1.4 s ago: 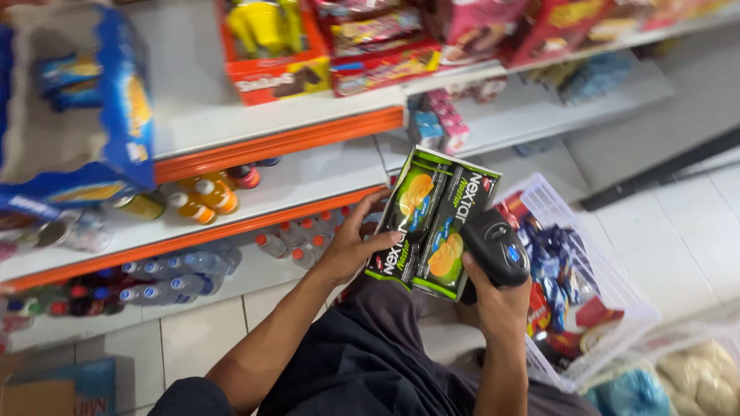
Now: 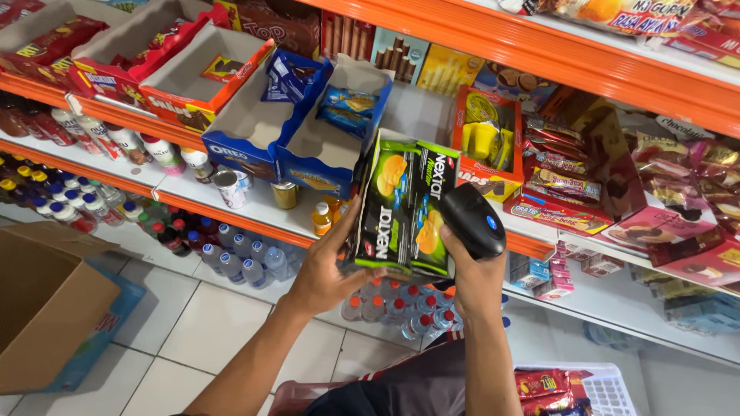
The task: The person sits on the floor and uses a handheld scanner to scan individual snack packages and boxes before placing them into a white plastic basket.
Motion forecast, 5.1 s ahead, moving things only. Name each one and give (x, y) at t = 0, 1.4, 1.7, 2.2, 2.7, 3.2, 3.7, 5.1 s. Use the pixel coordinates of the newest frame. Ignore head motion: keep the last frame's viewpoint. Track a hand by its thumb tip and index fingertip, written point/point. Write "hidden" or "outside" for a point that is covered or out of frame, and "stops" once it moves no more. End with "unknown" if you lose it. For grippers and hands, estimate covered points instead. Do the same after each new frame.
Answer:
black handheld barcode scanner: (472, 221) (408, 216) (409, 200) (410, 198) (406, 188) (405, 191) (392, 188) (448, 292)
green and black Nextar box: (404, 208) (426, 122) stops
blue Oreo display box: (266, 113) (266, 113) (266, 113) (266, 113) (266, 113) (266, 113) (264, 119) (284, 210)
blue Kejucake display box: (336, 127) (345, 126) (340, 130) (336, 148) (347, 162) (355, 178) (347, 178) (408, 240)
left hand: (386, 273)/(355, 196) (383, 179)/(366, 138) (365, 183)/(347, 146) (361, 213)/(353, 212) (359, 236)/(341, 227) (291, 208)/(273, 194) (288, 166)/(268, 150) (263, 297)/(233, 262)
right hand: (443, 233)/(462, 210) (394, 227)/(428, 193) (393, 214)/(424, 185) (390, 204)/(401, 189) (381, 195)/(392, 186) (367, 202)/(388, 183) (364, 197)/(384, 184) (407, 296)/(433, 278)

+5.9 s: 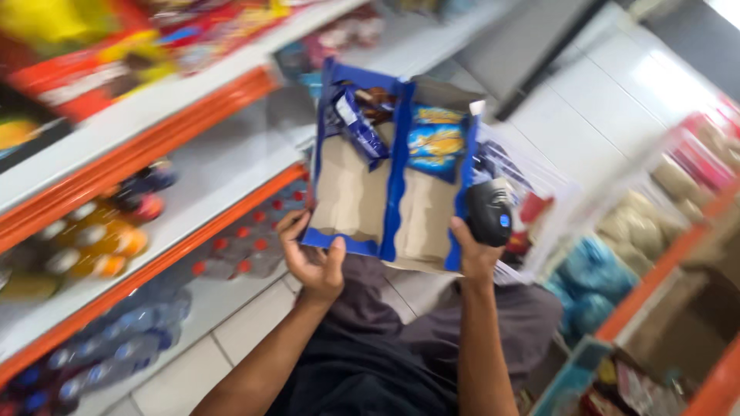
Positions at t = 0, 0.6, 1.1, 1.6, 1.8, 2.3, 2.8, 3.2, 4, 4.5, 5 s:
black handheld barcode scanner: (488, 214) (508, 235) (541, 222) (444, 179) (449, 187) (498, 225) (527, 243) (518, 241) (524, 234) (554, 238) (520, 232)
blue Oreo display box: (356, 162) (424, 160) (382, 120) (381, 133) (398, 139) (407, 145) (428, 139) stops
blue Kejucake display box: (432, 176) (478, 197) (504, 188) (424, 154) (427, 161) (458, 163) stops
blue Kejucake snack packet: hidden hidden hidden hidden hidden (472, 226) (472, 226) (472, 226) (474, 228) (482, 222) (462, 256)
left hand: (339, 243)/(307, 218) (384, 196)/(372, 177) (340, 164)/(328, 150) (347, 171)/(332, 151) (364, 177)/(349, 153) (377, 173)/(360, 149) (465, 226)/(470, 214) (476, 233)/(490, 212) (483, 231)/(495, 220) (491, 205)/(484, 208) (473, 245)/(472, 235)
right hand: (454, 223)/(475, 202) (479, 238)/(493, 235) (509, 224)/(528, 222) (424, 187)/(435, 182) (432, 192)/(439, 188) (483, 224)/(484, 222) (520, 242)/(514, 241) (510, 241)/(505, 239) (512, 234)/(511, 234) (534, 230)/(539, 229) (489, 233)/(503, 229)

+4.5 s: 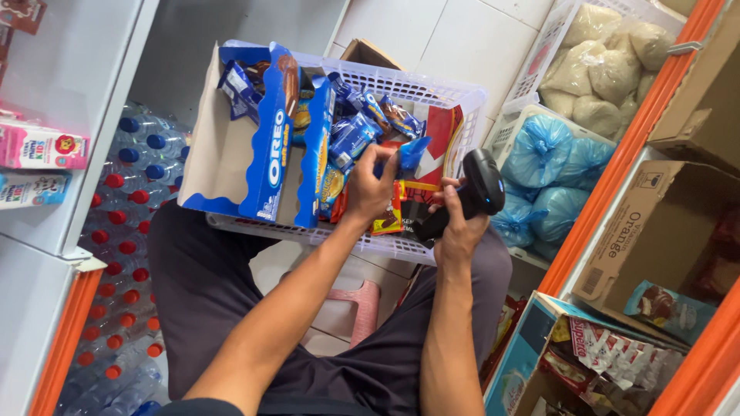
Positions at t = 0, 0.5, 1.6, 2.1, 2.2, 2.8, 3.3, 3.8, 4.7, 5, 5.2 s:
black handheld barcode scanner: (479, 186) (434, 196) (414, 252) (408, 251) (406, 251) (429, 222) (444, 224) (415, 205) (340, 174) (347, 178) (337, 177)
blue Kejucake display box: (308, 148) (308, 148) (308, 148) (308, 148) (308, 148) (308, 148) (328, 161) (344, 172) (357, 165) stops
blue Kejucake snack packet: (407, 155) (391, 216) (380, 191) (375, 192) (374, 194) (389, 224) (410, 226) (367, 227) (330, 221) (317, 219) (315, 221)
left hand: (396, 159)/(392, 160) (385, 233)/(384, 211) (370, 206)/(378, 187) (367, 207)/(377, 191) (368, 206)/(376, 186) (386, 243)/(377, 231) (344, 231)/(353, 211) (353, 227)/(352, 199) (353, 268)/(351, 257) (354, 273)/(360, 250) (355, 273)/(358, 248)
right hand: (451, 186)/(460, 176) (398, 213)/(415, 196) (424, 265)/(425, 243) (415, 270)/(422, 245) (414, 269)/(421, 246) (391, 235)/(412, 211) (416, 229)/(432, 209) (387, 228)/(406, 198) (354, 204)/(362, 169) (346, 199)/(364, 168) (346, 194)/(359, 173)

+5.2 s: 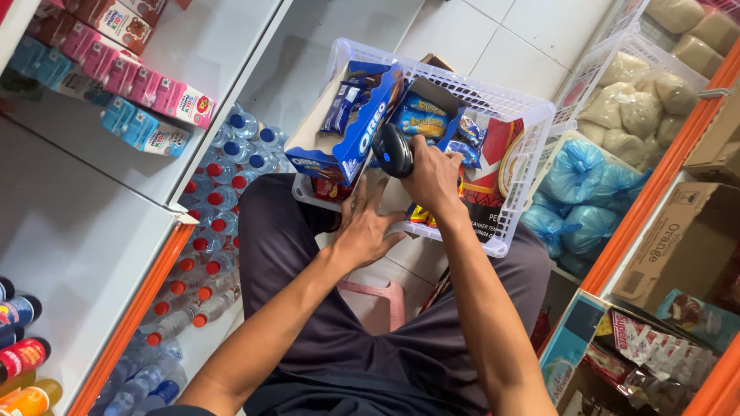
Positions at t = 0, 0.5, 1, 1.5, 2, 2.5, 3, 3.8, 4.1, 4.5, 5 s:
black handheld barcode scanner: (393, 150) (410, 164) (469, 174) (436, 144) (489, 166) (517, 198) (487, 181) (479, 184) (477, 180) (479, 181) (486, 166)
blue Kejucake display box: (413, 134) (411, 135) (419, 134) (418, 128) (423, 125) (503, 154) (493, 152) (502, 151) stops
blue Kejucake snack packet: (404, 168) (448, 166) (500, 164) stops
blue Kejucake snack packet: (464, 153) (464, 153) (464, 153) (471, 158) (478, 163) (515, 189) (485, 169) hidden hidden hidden hidden
left hand: (402, 239)/(406, 217) (403, 248)/(411, 213) (402, 224)/(400, 192) (393, 203)/(400, 182) (402, 197)/(408, 178) (453, 209)/(460, 196) (450, 211)/(448, 188) (427, 187)/(437, 166) (450, 182)/(440, 172) (433, 185)/(426, 183) (428, 179)/(418, 179)
right hand: (400, 167)/(414, 148) (405, 188)/(425, 168) (446, 179)/(452, 173) (423, 164)/(437, 144) (460, 165)/(468, 159) (481, 200)/(500, 182) (457, 188)/(493, 188) (460, 192)/(492, 189) (461, 191)/(491, 189) (460, 189)/(492, 188) (472, 182)/(497, 174)

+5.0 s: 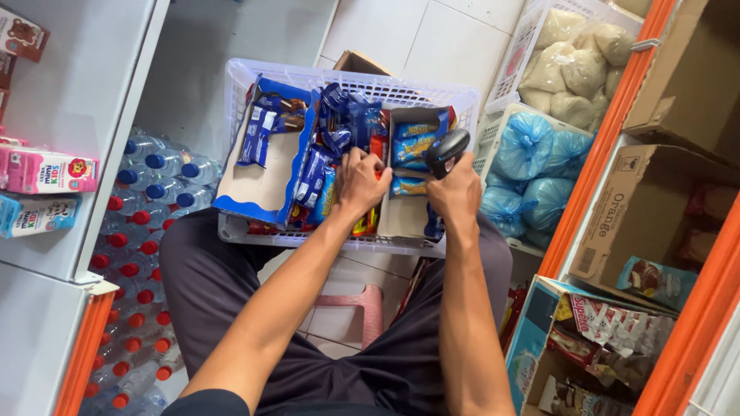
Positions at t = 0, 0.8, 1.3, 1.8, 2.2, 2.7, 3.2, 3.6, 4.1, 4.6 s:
black handheld barcode scanner: (446, 151) (449, 186) (449, 193) (419, 213) (404, 220) (484, 179) (475, 169) (479, 174) (473, 176) (468, 186)
blue Kejucake snack packet: (363, 125) (380, 224) (373, 198) (359, 178) (365, 178) (421, 178) (434, 179) (441, 191) (441, 189) (415, 203)
left hand: (389, 170)/(379, 171) (386, 233)/(393, 196) (369, 194)/(363, 172) (369, 183)/(370, 172) (370, 185)/(373, 182) (419, 189)/(417, 164) (411, 191)/(439, 171) (429, 202)/(436, 182) (422, 182)/(428, 179) (416, 186)/(411, 152)
right hand: (433, 171)/(459, 159) (416, 197)/(421, 183) (415, 198)/(431, 187) (398, 220)/(401, 224) (381, 230)/(384, 227) (452, 194)/(487, 188) (456, 182)/(486, 174) (461, 188)/(484, 179) (453, 186)/(480, 183) (452, 194)/(478, 189)

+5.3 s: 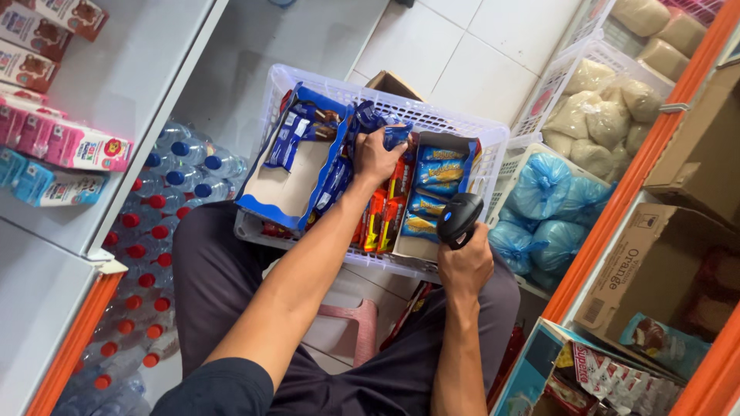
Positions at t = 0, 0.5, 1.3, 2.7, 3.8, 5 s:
black handheld barcode scanner: (459, 220) (469, 221) (459, 225) (450, 219) (405, 238) (487, 202)
blue Kejucake snack packet: (394, 136) (364, 184) (395, 235) (381, 229) (391, 175) (440, 197)
left hand: (406, 149)/(401, 128) (378, 182)/(375, 169) (370, 248)/(365, 247) (352, 221)/(343, 196) (363, 184)/(363, 181) (444, 205)/(437, 184)
right hand: (446, 228)/(470, 225) (452, 226)/(478, 223) (434, 229)/(441, 214) (416, 234)/(423, 225) (378, 250)/(383, 246) (458, 208)/(491, 209)

